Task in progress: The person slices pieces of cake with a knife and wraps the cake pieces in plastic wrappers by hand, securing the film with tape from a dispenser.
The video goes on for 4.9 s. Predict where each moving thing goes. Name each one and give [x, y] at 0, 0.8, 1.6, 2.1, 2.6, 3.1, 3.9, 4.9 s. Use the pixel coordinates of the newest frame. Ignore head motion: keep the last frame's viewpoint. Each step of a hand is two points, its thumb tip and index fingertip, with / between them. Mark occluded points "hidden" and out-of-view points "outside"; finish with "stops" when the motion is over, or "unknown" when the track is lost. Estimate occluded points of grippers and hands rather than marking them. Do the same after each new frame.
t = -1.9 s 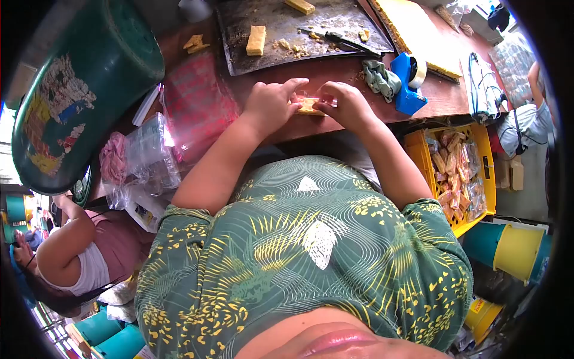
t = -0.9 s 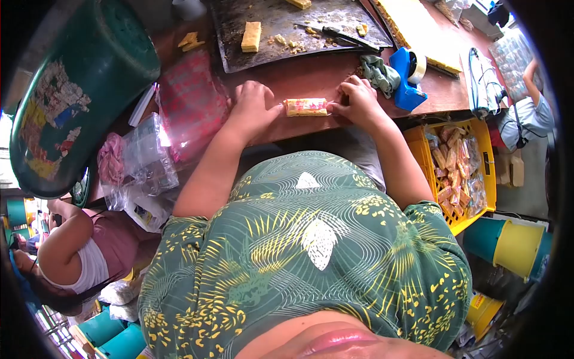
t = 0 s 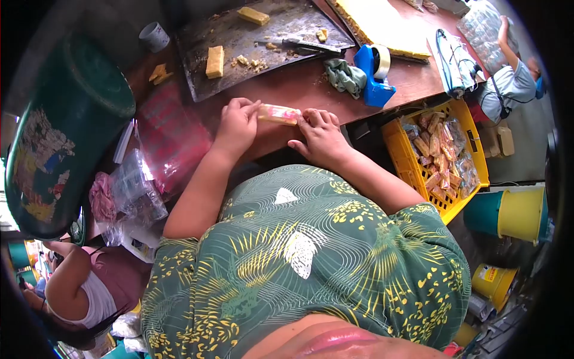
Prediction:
yellow cake piece in printed wrapper: [279, 114] [294, 110] [301, 121] [299, 121] [301, 123] [306, 126] stops
left hand: [257, 114]/[258, 104] [281, 115]/[288, 99] [304, 139]/[296, 100] [299, 134]/[295, 103] [289, 129]/[294, 103] [296, 132]/[294, 110] [297, 133]/[293, 113] [298, 134]/[294, 115]
right hand: [292, 143]/[297, 115] [305, 130]/[297, 115] [386, 75]/[384, 86] [351, 115]/[353, 116] [305, 111]/[312, 91] [380, 70]/[381, 84] [383, 63]/[383, 80] [384, 104]/[383, 107]

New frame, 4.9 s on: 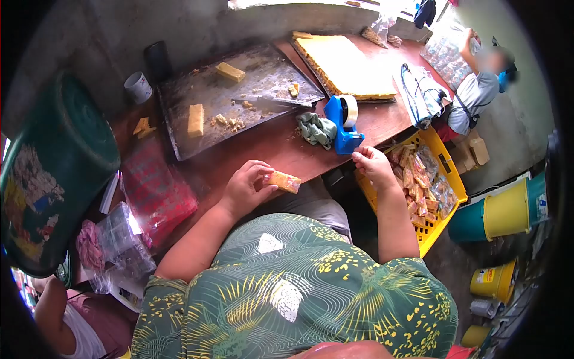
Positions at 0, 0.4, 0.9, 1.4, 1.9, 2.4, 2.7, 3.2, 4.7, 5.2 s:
yellow cake piece in printed wrapper: [283, 181] [275, 179] [267, 185] [343, 166] hidden hidden hidden hidden hidden hidden
yellow cake piece: [231, 72] [231, 72] [231, 72] [231, 72] [231, 72] [228, 73] [260, 121] [285, 139] [247, 174] [248, 176]
clear plastic wrapper with red print: hidden hidden hidden hidden hidden hidden hidden [158, 186] [242, 161] [247, 163]
left hand: [276, 189]/[272, 173] [273, 186]/[268, 173] [275, 192]/[266, 176] [277, 181]/[272, 167] [252, 163]/[251, 159] [249, 164]/[249, 161] [243, 162]/[244, 158] [162, 187]/[155, 190] [241, 200]/[221, 173] [224, 151]/[221, 134]
right hand: [354, 152]/[354, 154] [361, 157]/[364, 160] [266, 183]/[282, 180] [351, 180]/[357, 168] [285, 124]/[287, 107] [231, 76]/[234, 64] [263, 134]/[266, 110] [286, 151]/[291, 133] [255, 182]/[246, 162] [296, 190]/[283, 166]

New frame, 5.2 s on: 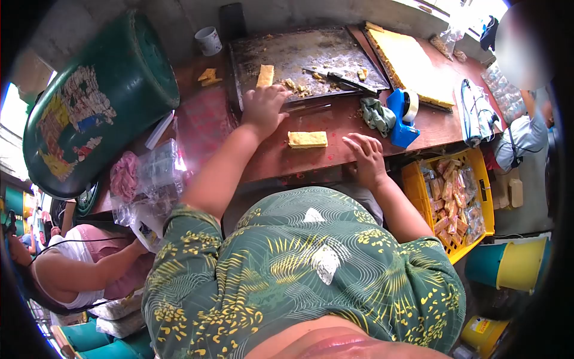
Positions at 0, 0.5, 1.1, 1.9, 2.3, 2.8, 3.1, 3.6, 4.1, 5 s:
yellow cake piece: [308, 139] [308, 139] [311, 139] [309, 144] [309, 145] [309, 143] [318, 126] [319, 148] [320, 148] [316, 147]
clear plastic wrapper with red print: [308, 128] [308, 124] [311, 137] [310, 144] [310, 145] [309, 143] [318, 126] [319, 148] stops
left hand: [288, 112]/[289, 96] [293, 114]/[295, 104] [299, 140]/[303, 115] [285, 145]/[281, 142] [284, 150]/[284, 146] [288, 147]/[286, 138] [303, 127]/[307, 123] [318, 165]/[318, 133] [319, 164]/[318, 131] [319, 165]/[316, 122]
right hand: [347, 167]/[341, 139] [322, 132]/[326, 126] [324, 135]/[328, 133] [332, 145]/[336, 139] [336, 149]/[332, 145] [333, 152]/[331, 144] [327, 150]/[340, 124] [344, 152]/[342, 140] [416, 117]/[411, 123] [316, 149]/[321, 133]

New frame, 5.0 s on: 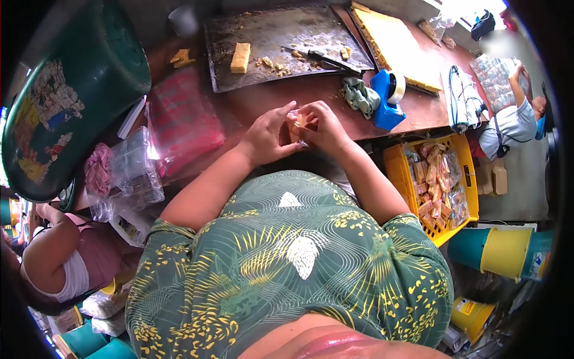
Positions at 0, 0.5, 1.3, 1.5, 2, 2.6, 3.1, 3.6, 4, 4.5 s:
yellow cake piece: [295, 128] [296, 129] [299, 119] [308, 125] hidden hidden hidden hidden hidden hidden
yellow cake piece: [240, 57] [240, 57] [240, 57] [240, 57] [240, 57] [243, 52] [328, 88] [319, 104] [277, 112] [278, 112]
clear plastic wrapper with red print: [295, 128] [296, 129] [299, 119] [307, 123] hidden hidden hidden hidden hidden hidden
clear plastic wrapper with red print: hidden hidden hidden hidden hidden [192, 118] [212, 117] [279, 124] [274, 109] [277, 105]
left hand: [298, 148]/[294, 102] [299, 146]/[296, 102] [294, 111]/[301, 92] [297, 113]/[302, 99] [197, 112]/[190, 106] [191, 114]/[185, 117] [228, 77]/[230, 79] [264, 139]/[250, 110] [271, 144]/[250, 116] [265, 90]/[261, 77]
right hand: [295, 131]/[300, 114] [305, 140]/[306, 132] [291, 137]/[302, 123] [309, 141]/[311, 120] [408, 103]/[418, 90] [235, 62]/[249, 40] [339, 94]/[332, 82] [324, 111]/[320, 92] [286, 121]/[278, 99] [298, 159]/[287, 145]

